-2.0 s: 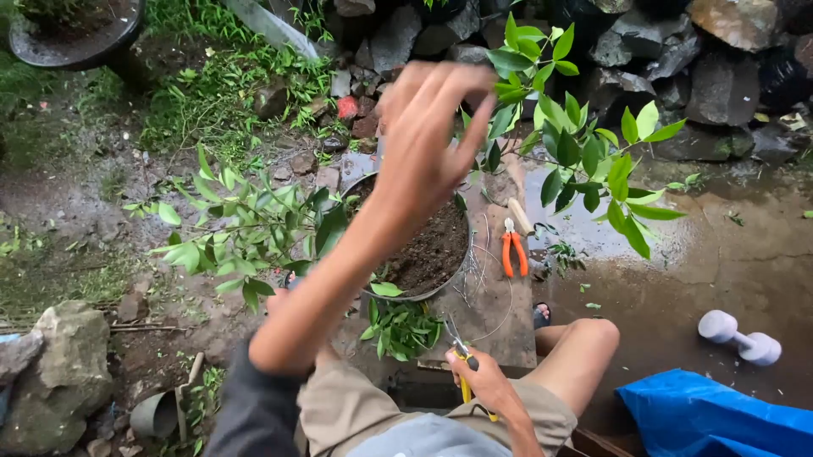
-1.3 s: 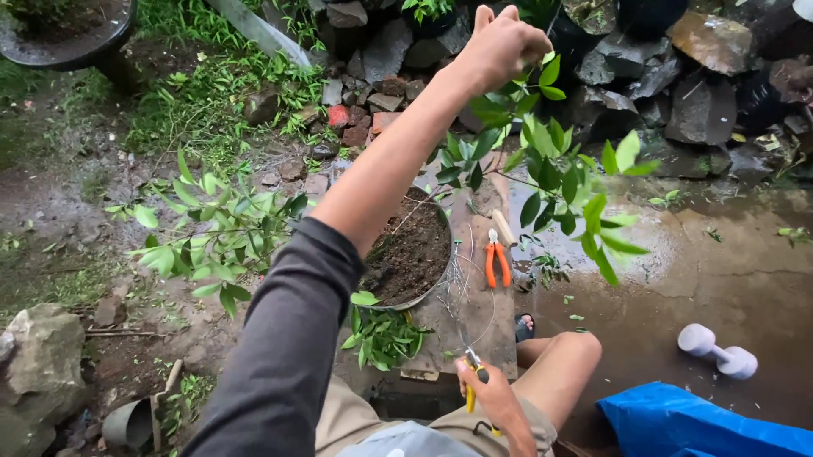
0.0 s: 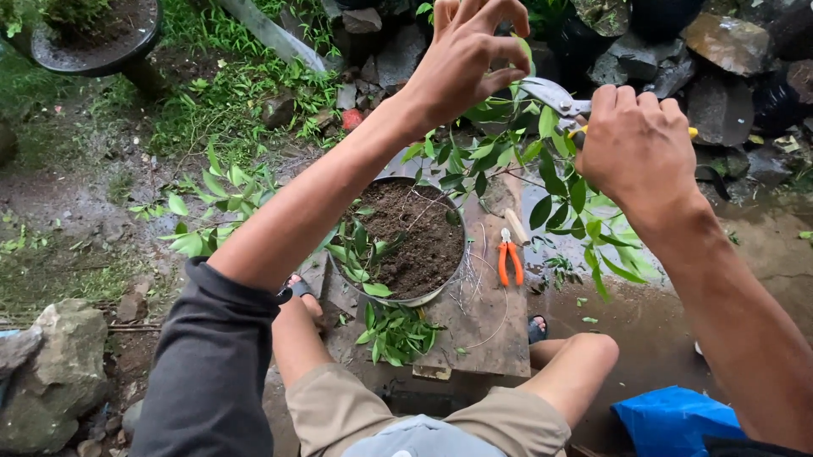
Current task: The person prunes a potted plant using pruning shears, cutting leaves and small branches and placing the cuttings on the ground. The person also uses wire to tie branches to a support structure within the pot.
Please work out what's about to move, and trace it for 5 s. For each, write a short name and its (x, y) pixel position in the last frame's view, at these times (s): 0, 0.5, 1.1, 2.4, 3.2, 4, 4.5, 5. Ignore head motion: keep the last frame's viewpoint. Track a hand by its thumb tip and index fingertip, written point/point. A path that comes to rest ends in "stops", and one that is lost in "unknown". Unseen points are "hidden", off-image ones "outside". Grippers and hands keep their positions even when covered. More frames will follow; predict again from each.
yellow-handled pruning shears: (578, 117) (579, 121) (542, 316) (480, 340) (480, 347) (474, 345) (471, 349) (404, 367)
left hand: (533, 80)/(520, 75) (531, 74)/(523, 71) (461, 325)/(461, 321) (316, 271)/(296, 259) (303, 257)/(296, 250) (251, 289)/(224, 278) (257, 278)/(256, 275) (256, 269)/(258, 264)
right hand: (608, 122)/(610, 121) (610, 119)/(613, 132) (521, 308)/(521, 309) (464, 338)/(460, 339) (466, 346)/(462, 346) (460, 344)/(456, 347) (456, 350)/(452, 351) (389, 377)/(390, 376)

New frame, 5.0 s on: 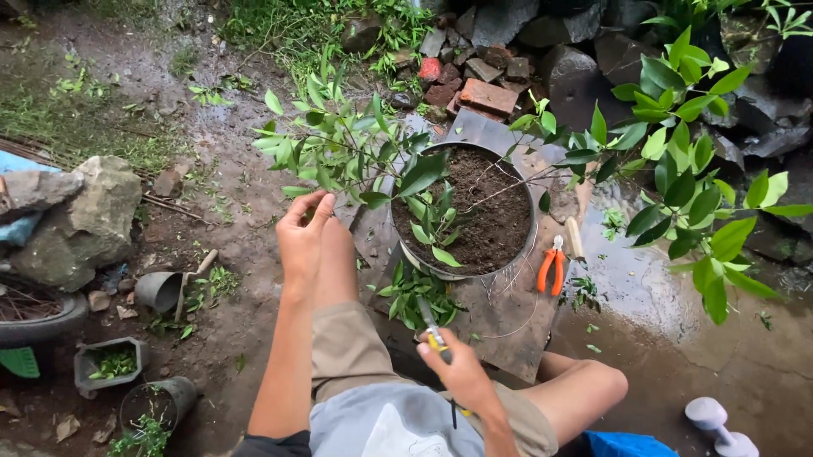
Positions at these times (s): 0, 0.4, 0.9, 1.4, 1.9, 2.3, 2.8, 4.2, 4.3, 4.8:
yellow-handled pruning shears: (437, 340) (394, 285) (376, 242) (384, 234) (473, 339) (497, 358) (501, 356) (540, 345) (542, 342) (561, 263)
left hand: (330, 197)/(329, 192) (340, 202)/(334, 198) (337, 206)/(331, 202) (330, 207)/(326, 206) (406, 303)/(409, 300) (440, 301)/(440, 300) (426, 305)/(424, 302) (533, 206)/(533, 201) (528, 206)/(526, 200) (525, 209)/(521, 201)
right hand: (421, 345)/(418, 344) (377, 290)/(385, 312) (350, 247)/(373, 269) (363, 238)/(379, 257) (460, 336)/(443, 344) (484, 349)/(471, 354) (490, 345)/(476, 346) (529, 338)/(519, 340) (525, 335)/(522, 332) (539, 265)/(550, 259)

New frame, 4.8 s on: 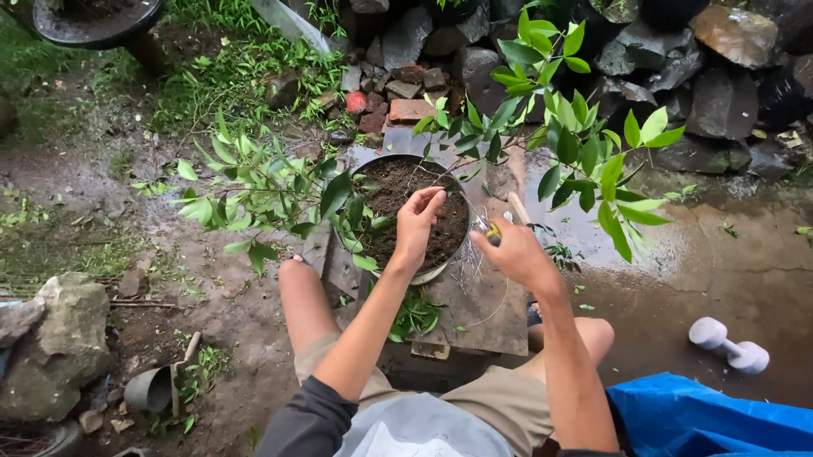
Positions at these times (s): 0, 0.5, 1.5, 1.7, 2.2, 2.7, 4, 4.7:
yellow-handled pruning shears: (489, 231) (486, 219) (506, 300) (488, 336) (484, 328) (484, 336) (424, 293) (408, 277)
left hand: (444, 194)/(441, 189) (446, 196)/(442, 191) (425, 306)/(430, 304) (414, 312)/(416, 314) (407, 304)/(412, 302) (365, 268)/(359, 260) (364, 255)/(362, 254) (363, 254)/(363, 256)
right hand: (468, 239)/(482, 232) (462, 227)/(479, 221) (494, 296)/(482, 299) (477, 330)/(468, 338) (479, 319)/(464, 322) (477, 327)/(468, 319) (413, 304)/(420, 315) (394, 283)/(403, 292)

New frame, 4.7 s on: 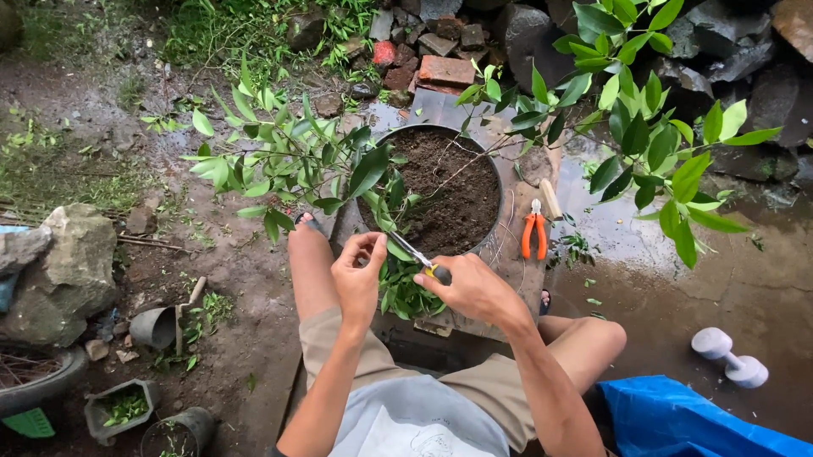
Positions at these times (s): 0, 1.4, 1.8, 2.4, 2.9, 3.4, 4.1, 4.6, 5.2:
yellow-handled pruning shears: (432, 269) (451, 281) (485, 328) (482, 337) (492, 328) (499, 336) (506, 349) (538, 338) (550, 287)
small green leaf cutting: (384, 235) (373, 248) (384, 303) (418, 293) hidden hidden hidden hidden hidden
green leaf sprig: hidden hidden hidden hidden hidden hidden hidden (569, 168) (535, 186)
left hand: (386, 238)/(385, 239) (380, 259)/(381, 261) (396, 303)/(395, 298) (421, 292)/(421, 286) (420, 293)/(420, 289) (550, 304)/(562, 290) (646, 199)/(687, 194) (587, 187)/(589, 161) (555, 202)/(568, 180)
right hand: (417, 275)/(425, 283) (433, 297)/(440, 299) (471, 333)/(460, 333) (469, 343)/(460, 343) (478, 329)/(467, 325) (485, 328)/(479, 339) (493, 348)/(483, 339) (521, 338)/(508, 317) (527, 288)/(520, 276)

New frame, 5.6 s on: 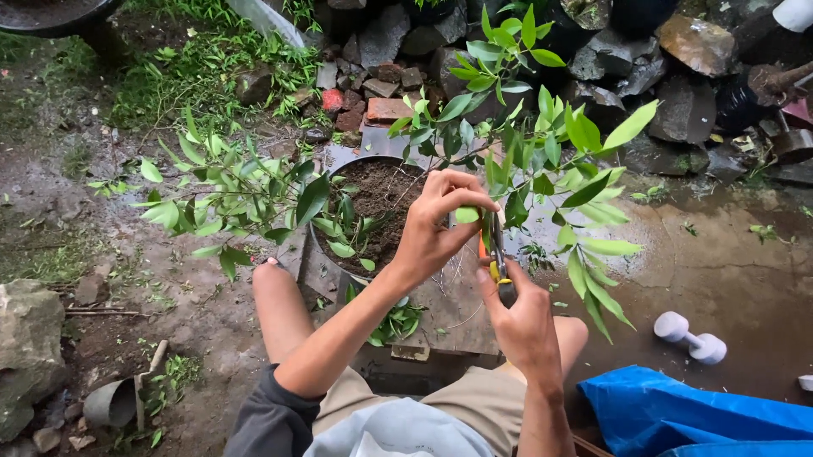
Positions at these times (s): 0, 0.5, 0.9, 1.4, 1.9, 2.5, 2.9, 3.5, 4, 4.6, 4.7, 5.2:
yellow-handled pruning shears: (500, 273) (496, 299) (490, 278) (509, 272) (510, 270) (518, 301) (493, 347) (479, 326) (476, 291) (500, 299) (495, 297) (480, 288)
green leaf sprig: (467, 215) (461, 209) (471, 215) (469, 215) (469, 216) (436, 284) (390, 325) hidden hidden hidden hidden hidden
left hand: (487, 221)/(493, 206) (480, 208)/(477, 190) (493, 217)/(483, 191) (487, 218)/(480, 191) (488, 218)/(480, 192) (457, 275)/(458, 261) (399, 325)/(395, 316) (373, 319)/(377, 305) (380, 295)/(388, 281) (414, 249)/(425, 241) stops
right hand: (481, 272)/(477, 269) (477, 301)/(467, 293) (466, 278)/(465, 269) (490, 274)/(488, 300) (490, 269)/(488, 283) (501, 307)/(488, 298) (480, 343)/(466, 344) (467, 318)/(464, 330) (455, 294)/(486, 289) (477, 298)/(508, 303) (472, 296)/(502, 299) (467, 283)/(497, 280)

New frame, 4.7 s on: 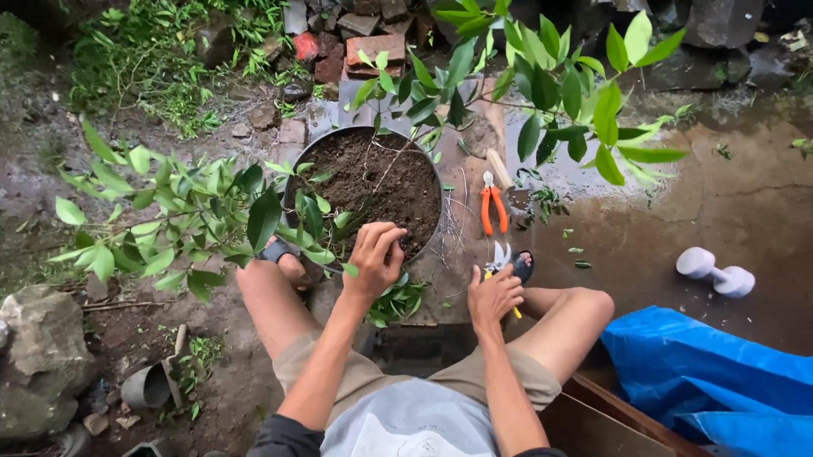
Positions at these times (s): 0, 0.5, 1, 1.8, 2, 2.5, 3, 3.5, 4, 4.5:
yellow-handled pruning shears: (499, 270) (481, 263) stops
right hand: (475, 267)/(508, 268) (468, 255)/(501, 249) (505, 155)/(514, 144) (507, 186)/(513, 185) (509, 182)/(512, 183) (443, 188)/(446, 184) (445, 146)/(445, 155) (433, 148)/(438, 152) (481, 153)/(479, 164) (412, 295)/(418, 296)

